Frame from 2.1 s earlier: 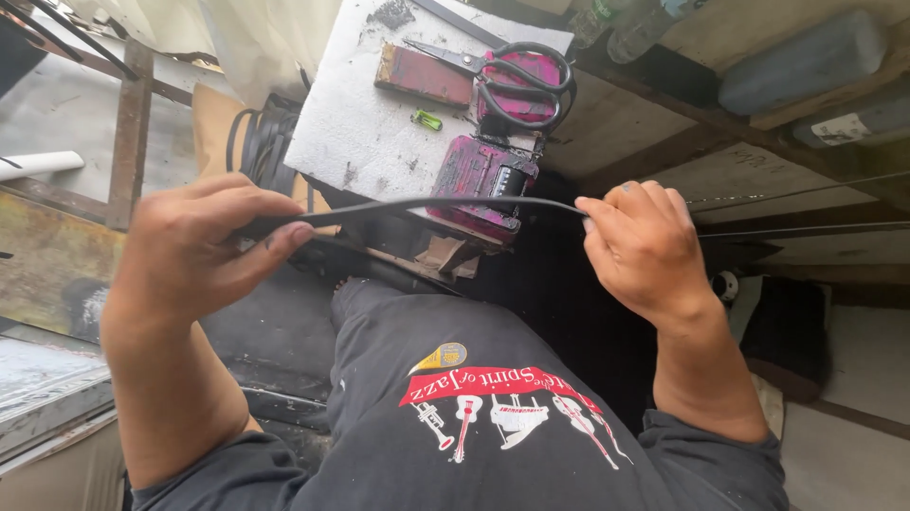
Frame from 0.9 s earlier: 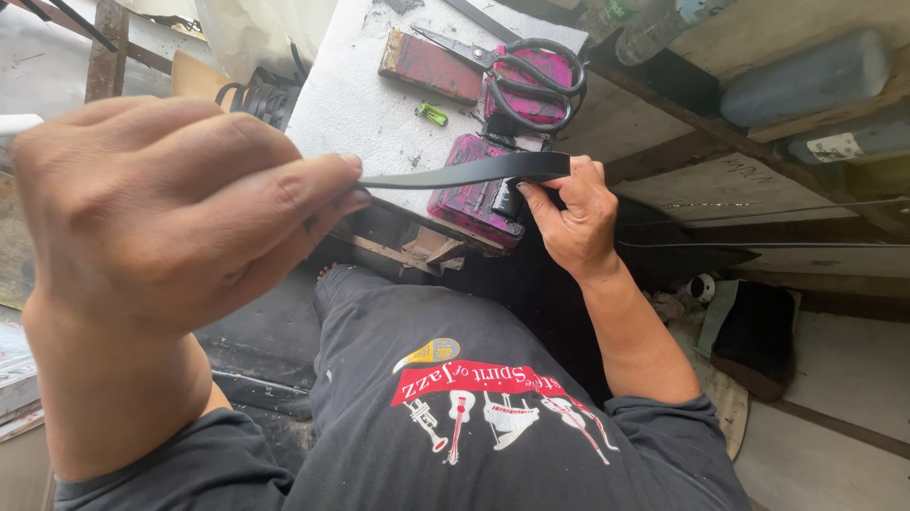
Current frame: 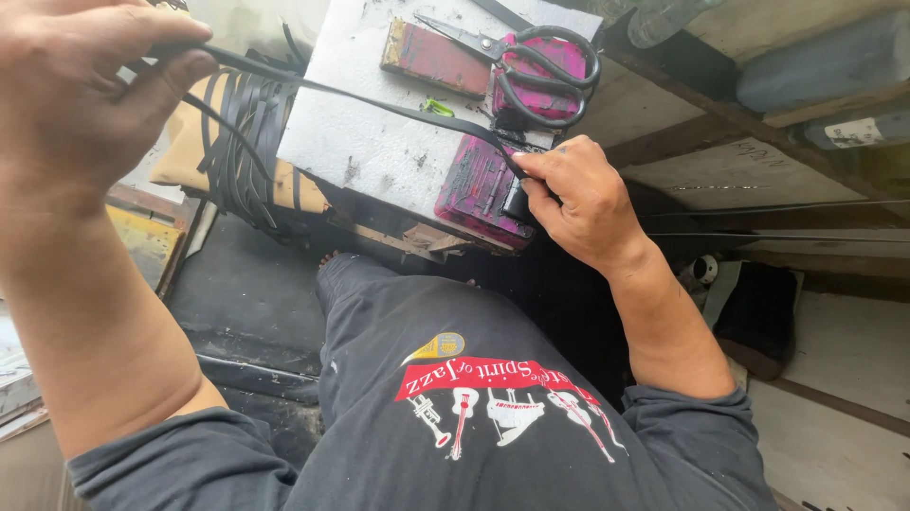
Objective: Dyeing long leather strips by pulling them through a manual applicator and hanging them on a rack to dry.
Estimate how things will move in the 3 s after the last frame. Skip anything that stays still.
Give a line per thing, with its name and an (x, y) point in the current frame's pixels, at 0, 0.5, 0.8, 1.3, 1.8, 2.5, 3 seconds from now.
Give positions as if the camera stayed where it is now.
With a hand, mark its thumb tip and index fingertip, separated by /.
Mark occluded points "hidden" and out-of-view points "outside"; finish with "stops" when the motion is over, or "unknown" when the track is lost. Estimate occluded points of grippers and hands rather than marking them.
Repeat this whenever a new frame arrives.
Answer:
long black leather strip: (327, 89) (339, 129) (312, 121) (338, 123) (346, 116) (366, 124) (555, 205)
left hand: (217, 47)/(203, 28) (282, 106)/(273, 76) (466, 171)/(468, 158) (497, 163)/(496, 175) (507, 170)/(501, 176) stops
right hand: (530, 173)/(520, 162) (522, 172)/(514, 177) (523, 174)/(516, 177) (541, 177)/(529, 183) (579, 192)/(574, 201) (674, 244)/(662, 252) (723, 281)/(718, 288)

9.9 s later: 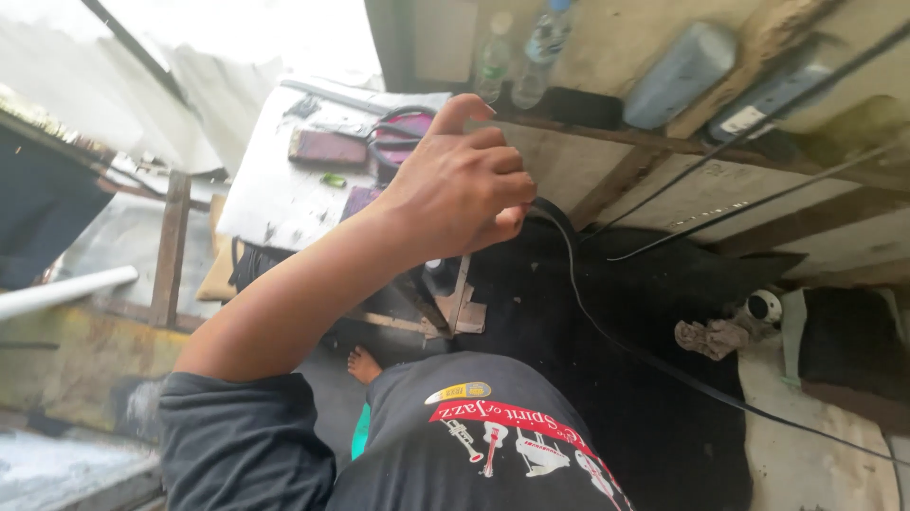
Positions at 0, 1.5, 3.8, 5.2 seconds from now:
long black leather strip: (654, 363) outside outside outside
left hand: (525, 202)/(516, 196) outside outside unknown
right hand: (866, 404)/(869, 396) outside outside outside

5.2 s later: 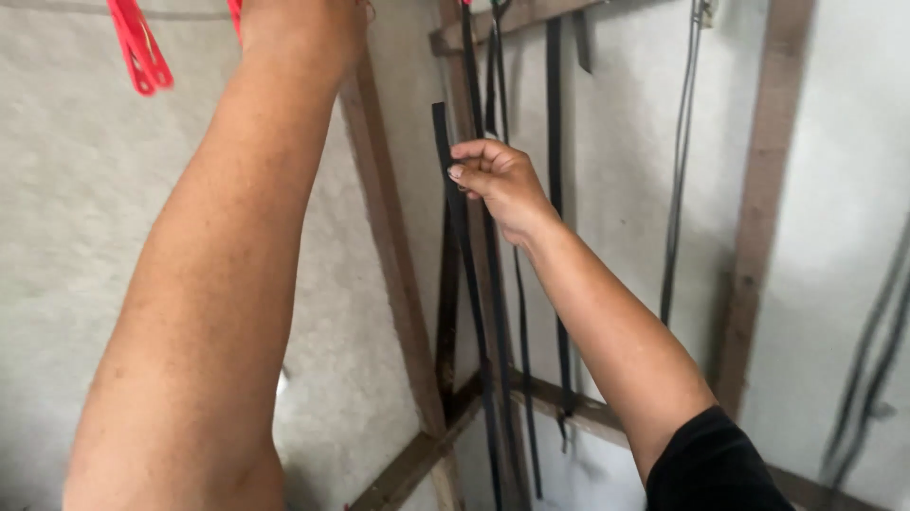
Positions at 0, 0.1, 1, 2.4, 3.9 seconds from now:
long black leather strip: (478, 319) (480, 310) (441, 256) (460, 260) (463, 250)
red clothespin: hidden outside (380, 11) outside outside
right hand: (452, 171)/(453, 153) (444, 162)/(441, 146) (401, 116)/(396, 98) (495, 364)/(481, 348) (509, 405)/(497, 412)

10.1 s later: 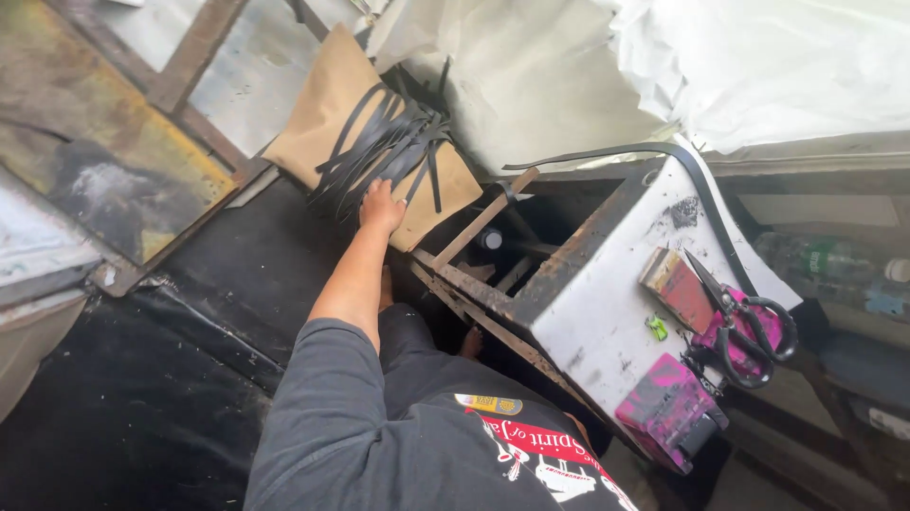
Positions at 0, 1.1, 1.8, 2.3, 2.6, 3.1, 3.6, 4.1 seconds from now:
long black leather strip: hidden (376, 275) outside outside outside outside outside (555, 509)
left hand: (402, 201)/(388, 183) (389, 286)/(377, 283) outside outside outside/(615, 493) (565, 490)/(577, 489) outside outside/(542, 498)

